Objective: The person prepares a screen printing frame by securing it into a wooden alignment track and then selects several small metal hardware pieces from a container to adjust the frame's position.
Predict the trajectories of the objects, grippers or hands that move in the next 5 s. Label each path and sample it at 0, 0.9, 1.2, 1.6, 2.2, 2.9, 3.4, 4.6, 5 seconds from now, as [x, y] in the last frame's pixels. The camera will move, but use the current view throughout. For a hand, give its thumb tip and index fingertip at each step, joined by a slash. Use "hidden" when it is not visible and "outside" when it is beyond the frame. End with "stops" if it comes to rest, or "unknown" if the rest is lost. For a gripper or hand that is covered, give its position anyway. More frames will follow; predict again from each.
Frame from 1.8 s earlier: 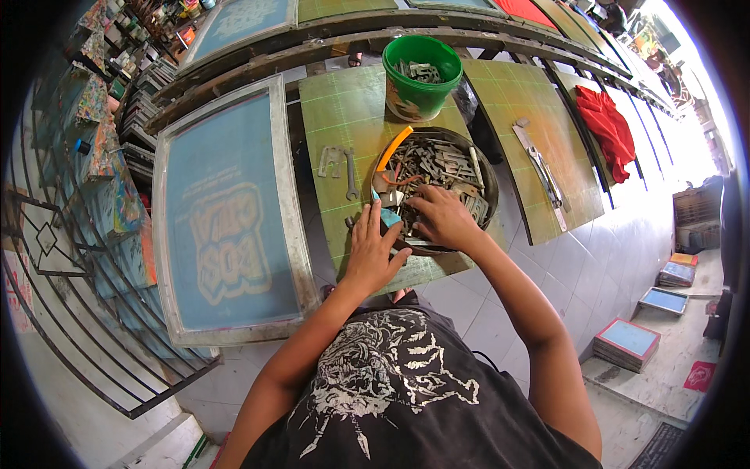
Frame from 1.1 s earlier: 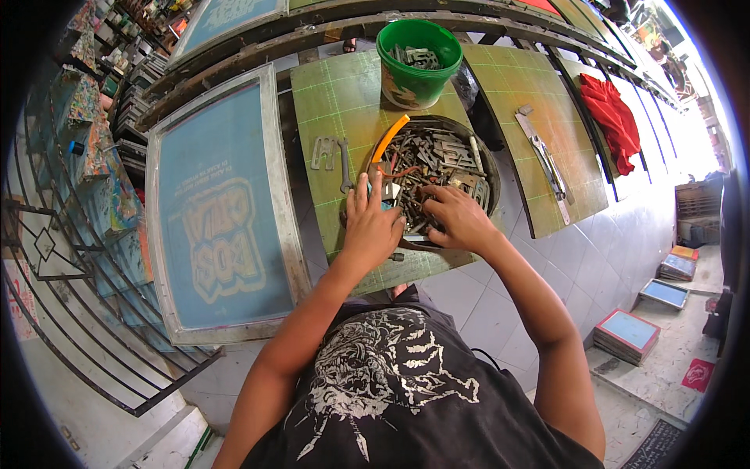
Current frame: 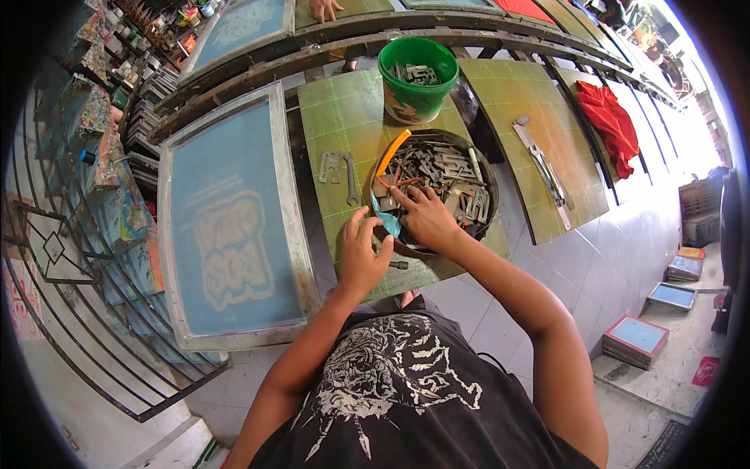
long thin bolt: hidden hidden hidden hidden hidden [500, 72] [477, 25] [454, 13] hidden
short metal bolt: hidden [368, 277] [354, 292] [351, 289] [366, 281] hidden hidden hidden hidden
left hand: [386, 238]/[377, 223] [367, 247]/[375, 253] [352, 260]/[358, 272] [348, 257]/[354, 270] [366, 248]/[372, 261] [353, 265]/[360, 277] [336, 295]/[343, 306] [413, 157]/[415, 159] [370, 170]/[372, 172]
right hand: [410, 224]/[412, 221] [410, 205]/[407, 198] [401, 166]/[406, 161] [414, 151]/[410, 135] [459, 167]/[452, 157] [503, 82]/[499, 87] [482, 32]/[479, 39] [468, 10]/[456, 18] [433, 148]/[429, 142]

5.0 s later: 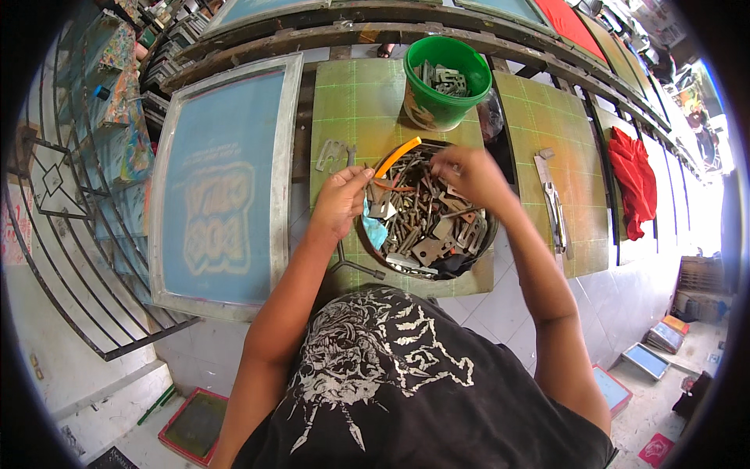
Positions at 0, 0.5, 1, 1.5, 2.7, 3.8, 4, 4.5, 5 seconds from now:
long thin bolt: hidden hidden [489, 119] [498, 27] hidden hidden hidden hidden hidden
left hand: [367, 172]/[369, 174] [363, 184]/[364, 187] [361, 196]/[362, 201] [400, 226]/[394, 220] [396, 225]/[389, 222] [391, 213]/[386, 207] [383, 204]/[384, 207] [391, 211]/[394, 214] [345, 238]/[356, 235]
right hand: [440, 164]/[438, 157] [407, 206]/[407, 198] [485, 125]/[485, 128] [514, 36]/[513, 36] [426, 145]/[425, 136] [445, 185]/[447, 172] [449, 217]/[449, 204] [405, 241]/[409, 220] [435, 214]/[436, 204]

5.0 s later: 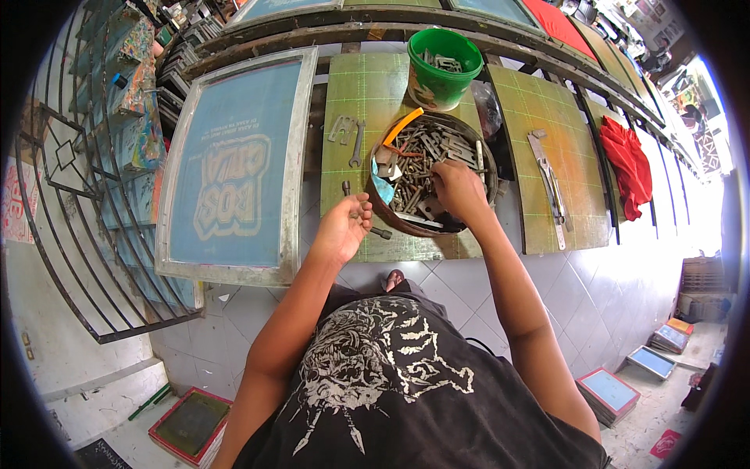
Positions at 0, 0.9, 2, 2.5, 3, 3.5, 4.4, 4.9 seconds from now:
dark marker pen: hidden hidden hidden hidden hidden hidden [571, 176] [566, 193]
left hand: [354, 196]/[365, 195] [359, 231]/[366, 223] [362, 236]/[366, 225] [372, 220]/[378, 216] [371, 215]/[377, 214] [339, 236]/[344, 236] [336, 240]/[340, 243] [336, 241]/[344, 239]
right hand: [438, 177]/[439, 169] [403, 193]/[403, 194] [397, 191]/[399, 191] [409, 202]/[408, 199] [405, 197]/[406, 195] [390, 199]/[393, 187] [570, 186]/[576, 176] [508, 170]/[512, 159]

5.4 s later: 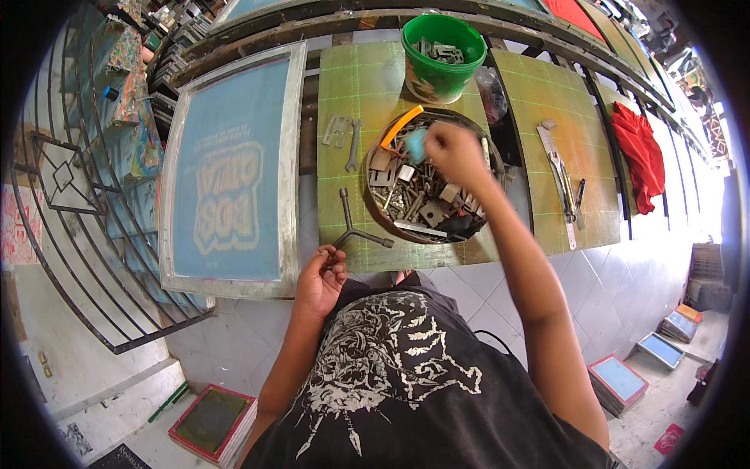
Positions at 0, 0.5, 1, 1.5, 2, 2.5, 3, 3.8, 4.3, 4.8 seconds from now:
light blue scrap: [416, 145] [480, 123] stops
short metal bolt: [329, 264] [330, 257] [334, 243] [325, 259] [319, 275] [338, 262] [362, 225] [357, 250] [383, 257] [396, 197]
small metal nut: hidden hidden hidden [431, 187] [438, 174] [460, 198] [460, 219] [422, 243] [395, 259] [423, 261]
left hand: [324, 251]/[331, 249] [321, 246]/[332, 241] [317, 229]/[338, 221] [322, 248]/[330, 241] [317, 268]/[323, 257] [333, 248]/[340, 242] [358, 215]/[364, 204] [352, 241]/[357, 241] [389, 253]/[387, 248] [399, 195]/[402, 190]
right hand: [429, 144]/[431, 144] [411, 196]/[414, 195] [408, 202]/[408, 201] [436, 188]/[435, 184] [440, 178]/[440, 174] [456, 199]/[461, 203] [462, 221]/[463, 220] [412, 201]/[405, 190] [398, 269]/[393, 255] [425, 262]/[423, 256]

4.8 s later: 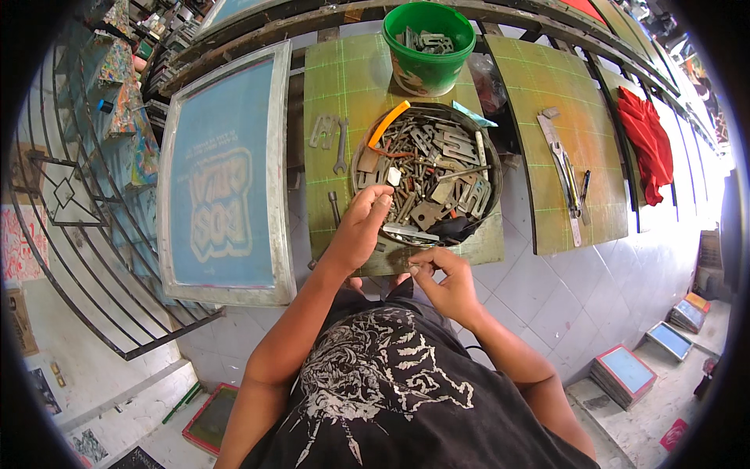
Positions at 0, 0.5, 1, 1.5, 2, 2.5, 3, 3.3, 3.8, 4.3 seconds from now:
aluminium screen printing frame with blue mesh: [225, 174] [225, 174] [225, 174] [237, 178] [250, 176] [249, 176] [263, 178] [264, 179] [275, 181] [265, 180]
short metal bolt: [382, 202] [320, 253] [209, 270] [182, 151] [180, 92] [186, 91] [185, 92] [185, 92] [183, 93] hidden
small metal nut: [412, 267] [330, 251] hidden hidden hidden hidden hidden hidden hidden hidden
left hand: [383, 201]/[389, 193] [320, 260]/[328, 247] [209, 269]/[208, 265] [151, 140]/[153, 139] [178, 92]/[180, 91] stops
right hand: [415, 268]/[413, 261] [332, 250]/[323, 266] [211, 273]/[223, 272] [263, 287]/[261, 280] [274, 285]/[276, 278] [275, 289]/[274, 281] [337, 302]/[341, 295] [344, 302]/[343, 296] [362, 309]/[360, 304] [345, 301]/[341, 297]

